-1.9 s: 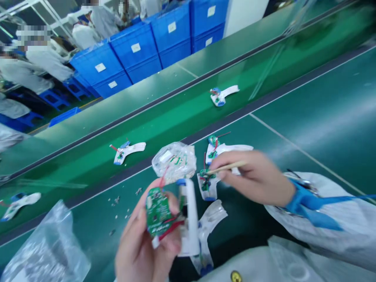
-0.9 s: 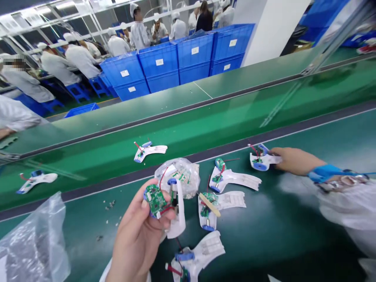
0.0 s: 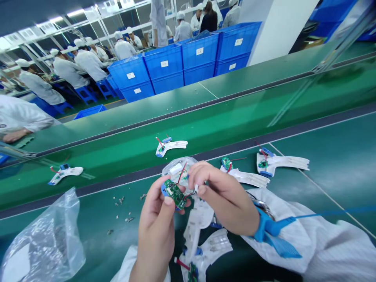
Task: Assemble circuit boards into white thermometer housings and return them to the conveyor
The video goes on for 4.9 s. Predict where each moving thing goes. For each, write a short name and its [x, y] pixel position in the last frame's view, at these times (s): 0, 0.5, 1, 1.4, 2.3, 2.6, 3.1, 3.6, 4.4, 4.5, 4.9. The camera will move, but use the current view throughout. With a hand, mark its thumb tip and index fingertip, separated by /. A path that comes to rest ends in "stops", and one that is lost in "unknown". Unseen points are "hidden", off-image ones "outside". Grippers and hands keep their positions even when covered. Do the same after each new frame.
white thermometer housing with circuit board: [193, 207] [198, 202] [198, 201] [198, 203] [187, 213] [187, 214] [194, 119] stops
white thermometer housing with circuit board: [169, 146] [169, 146] [169, 146] [169, 146] [169, 146] [169, 146] [215, 130] [211, 177] [214, 242] [212, 242] [212, 253]
left hand: [171, 191]/[170, 177] [188, 211]/[180, 186] [193, 214]/[186, 187] [195, 217]/[189, 185] [188, 225]/[176, 194] [186, 217]/[181, 191] [185, 204]/[174, 180] [185, 200]/[180, 176] [195, 210]/[194, 189] [186, 208]/[184, 184] [174, 221]/[177, 189]
right hand: [194, 187]/[196, 197] [196, 197]/[197, 212] [198, 198]/[200, 215] [200, 198]/[207, 218] [197, 211]/[192, 229] [195, 209]/[199, 230] [211, 123]/[213, 120] [220, 172]/[210, 170] [226, 192]/[207, 196] [224, 190]/[204, 191] [212, 214]/[191, 202]

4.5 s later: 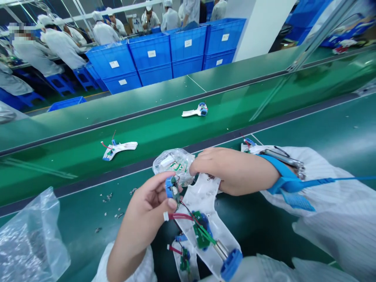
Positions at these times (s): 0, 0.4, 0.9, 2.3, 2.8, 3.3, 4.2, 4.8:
white thermometer housing with circuit board: [204, 222] [205, 231] [182, 197] [171, 191] [186, 202] [187, 205] [172, 209] [171, 192]
left hand: [178, 196]/[175, 174] [166, 207]/[168, 178] [182, 201]/[168, 185] [166, 190]/[152, 178] [181, 204]/[172, 176] [185, 213]/[178, 177] [177, 206]/[158, 184] [167, 197]/[153, 170]
right hand: [213, 177]/[195, 179] [202, 200]/[182, 191] [173, 197]/[182, 210] [184, 177]/[184, 186] [186, 186]/[190, 202] [191, 193]/[203, 214] [182, 197]/[190, 219] [169, 173]/[170, 186]

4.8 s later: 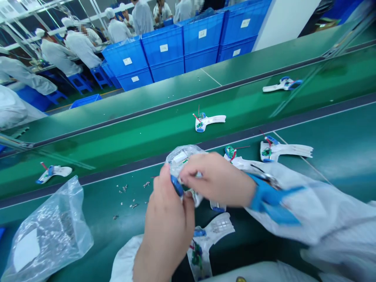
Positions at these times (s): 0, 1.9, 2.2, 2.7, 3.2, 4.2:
white thermometer housing with circuit board: [187, 188] [199, 102] stops
white thermometer housing with circuit board: [209, 121] [204, 221] [201, 210] [198, 198] [187, 199] [205, 212]
left hand: [181, 193]/[168, 165] [181, 211]/[160, 183] [194, 206]/[175, 186] [178, 192]/[163, 173] [172, 185]/[165, 170] [196, 212]/[185, 185]
right hand: [184, 169]/[185, 182] [209, 219]/[205, 208] [195, 192]/[193, 193] [202, 169]/[194, 168] [194, 205]/[194, 220] [206, 192]/[221, 218]

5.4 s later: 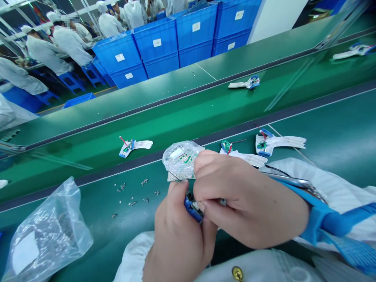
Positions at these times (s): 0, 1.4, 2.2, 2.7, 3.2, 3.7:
white thermometer housing with circuit board: [196, 208] [285, 78] stops
white thermometer housing with circuit board: [134, 146] [146, 156] [163, 189] [166, 194] [164, 188] [181, 191]
left hand: [205, 207]/[195, 183] [168, 174]/[177, 172] [140, 177]/[143, 165] [151, 168]/[157, 167] [150, 167]/[156, 163] [171, 192]/[167, 170]
right hand: [205, 194]/[228, 218] [167, 152]/[172, 156] [191, 187]/[178, 158] [182, 199]/[169, 206] [172, 199]/[167, 207] [182, 181]/[208, 194]

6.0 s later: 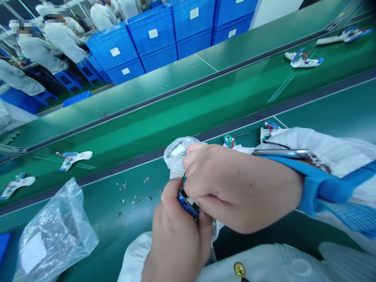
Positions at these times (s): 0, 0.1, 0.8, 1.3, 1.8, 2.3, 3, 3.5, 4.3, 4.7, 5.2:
wooden stick tool: hidden hidden hidden hidden hidden hidden [214, 173] [226, 163] hidden hidden [227, 186]
white thermometer housing with circuit board: [193, 204] [193, 203] [199, 202] [197, 202] [203, 205] [212, 203] [176, 181] [182, 186] [216, 229] [216, 236] [214, 236]
left hand: [199, 202]/[180, 179] [201, 203]/[183, 180] [202, 201]/[186, 176] [206, 209]/[187, 178] [215, 216]/[196, 186] [201, 202]/[198, 176] [165, 184]/[153, 166] [166, 188]/[167, 168] [162, 205]/[196, 194] [160, 207]/[195, 183] [162, 195]/[200, 211]

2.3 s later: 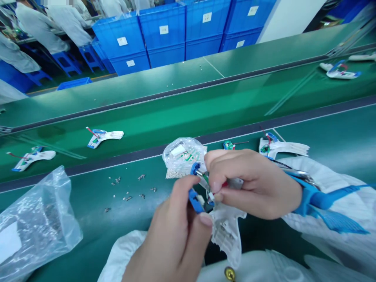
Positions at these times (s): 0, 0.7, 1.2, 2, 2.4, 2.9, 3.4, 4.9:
wooden stick tool: hidden [211, 177] [227, 169] hidden hidden [245, 192] hidden [279, 219]
white thermometer housing with circuit board: [214, 208] [180, 181] [187, 188] [222, 237] [222, 244] [222, 245] [227, 246] [196, 213]
left hand: [203, 206]/[200, 178] [169, 183]/[156, 163] [171, 188]/[172, 166] [165, 206]/[199, 197] [163, 208]/[200, 186] [168, 195]/[206, 216] [169, 220]/[196, 195] [192, 224]/[177, 182]
right hand: [214, 184]/[223, 198] [212, 177]/[218, 176] [224, 169]/[220, 169] unknown

